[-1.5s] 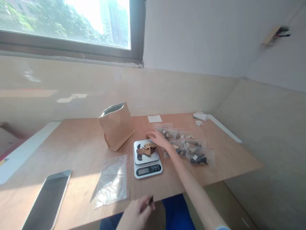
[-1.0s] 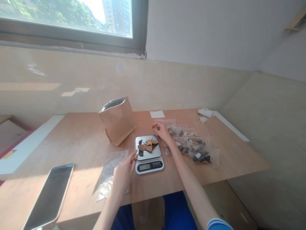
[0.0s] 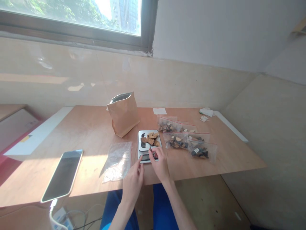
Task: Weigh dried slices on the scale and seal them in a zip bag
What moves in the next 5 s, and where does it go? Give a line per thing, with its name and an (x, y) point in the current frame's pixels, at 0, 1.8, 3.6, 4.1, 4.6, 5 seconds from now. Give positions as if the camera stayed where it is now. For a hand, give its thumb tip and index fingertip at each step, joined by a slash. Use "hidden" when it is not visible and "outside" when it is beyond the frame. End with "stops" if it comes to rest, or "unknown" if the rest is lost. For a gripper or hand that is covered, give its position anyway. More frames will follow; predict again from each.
brown paper pouch: (123, 114) (127, 133) (121, 131) (121, 130) (123, 131) (123, 128)
left hand: (141, 165)/(142, 157) (120, 149)/(123, 138) (117, 150)/(120, 142) (114, 146)/(117, 138) (116, 148)/(119, 140) (110, 130)/(110, 126)
right hand: (150, 151)/(148, 153) (114, 134)/(116, 130) unknown

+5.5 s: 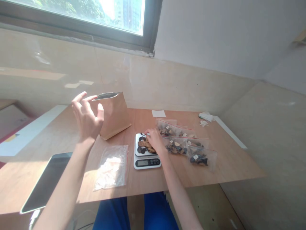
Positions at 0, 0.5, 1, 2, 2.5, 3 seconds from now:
clear zip bag: (112, 167) (111, 166) (115, 164) (122, 159) (124, 156) (126, 154)
left hand: (102, 103)/(96, 96) (124, 163)/(121, 163) (121, 171)/(122, 175) (113, 152)/(112, 164) unknown
right hand: (148, 134)/(144, 135) (133, 172)/(122, 176) (130, 176)/(129, 175) (156, 153)/(157, 145) (144, 147)/(145, 136) (147, 142)/(147, 139)

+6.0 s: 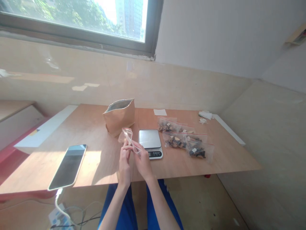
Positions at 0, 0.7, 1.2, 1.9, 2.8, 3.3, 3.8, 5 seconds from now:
clear zip bag: (128, 141) (140, 159) (143, 161) (142, 162) (138, 162) (142, 164) (142, 166) (144, 168)
pile of dried slices: (128, 144) (142, 161) (143, 165) (143, 166) (138, 165) (142, 170) (142, 171) (144, 173)
left hand: (125, 149)/(133, 146) (126, 147)/(130, 149) (127, 149)/(128, 154) (122, 152)/(124, 155) (122, 152)/(124, 154) (122, 154)/(125, 153) (122, 155)/(123, 158) (133, 159)/(134, 157)
right hand: (133, 148)/(129, 140) (156, 149)/(149, 151) (162, 150)/(159, 150) (165, 150)/(160, 152) (155, 153)/(152, 153) (165, 152)/(158, 154) (165, 152)/(159, 157) (157, 157)/(155, 158)

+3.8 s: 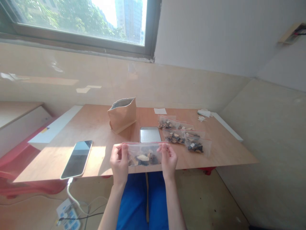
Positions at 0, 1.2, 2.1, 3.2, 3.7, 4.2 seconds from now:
clear zip bag: (143, 155) (145, 157) (148, 159) (150, 156) (145, 160) (143, 162)
left hand: (126, 145)/(127, 149) (135, 149)/(136, 148) (142, 151)/(141, 153) (140, 147)/(141, 148) (142, 151)/(144, 149) (140, 150)/(140, 153)
right hand: (163, 144)/(159, 148) (156, 147)/(155, 149) (156, 149)/(154, 151) (166, 144)/(166, 137) (147, 148)/(144, 152) (142, 147)/(140, 150)

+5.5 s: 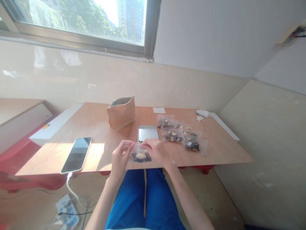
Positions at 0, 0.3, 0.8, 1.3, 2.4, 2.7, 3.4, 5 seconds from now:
brown paper pouch: (121, 113) (121, 113) (121, 113) (121, 113) (121, 113) (121, 113) (121, 113) (129, 117)
clear zip bag: (141, 154) (140, 152) (144, 152) (142, 154) (137, 155) (137, 153) (156, 153) (175, 144)
pile of dried slices: (141, 157) (141, 155) (145, 154) (142, 156) (137, 156) (137, 155) (160, 156) (174, 148)
left hand: (134, 145)/(133, 146) (131, 144)/(131, 145) (140, 144)/(140, 146) (139, 148)/(140, 149) (128, 145)/(128, 148) (126, 144)/(128, 146) (131, 143)/(141, 147) (120, 133)/(114, 128)
right hand: (143, 145)/(142, 149) (150, 144)/(147, 149) (151, 143)/(148, 148) (140, 149)/(142, 150) (146, 146)/(143, 152) (150, 144)/(147, 150) (172, 135)/(169, 139) (177, 142)/(175, 137)

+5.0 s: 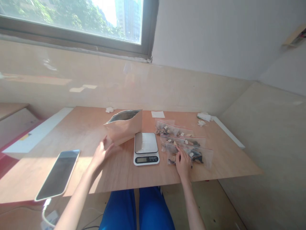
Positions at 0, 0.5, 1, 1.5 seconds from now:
clear zip bag: (176, 155) (178, 155) (184, 150) (105, 163)
pile of dried slices: (175, 159) (177, 159) (186, 156) (110, 173)
left hand: (113, 144)/(107, 137) (108, 160)/(110, 155) (111, 168)/(115, 165) (111, 160)/(114, 160)
right hand: (179, 153)/(176, 146) (179, 151)/(176, 145) (175, 140)/(173, 142) (111, 169)/(111, 167)

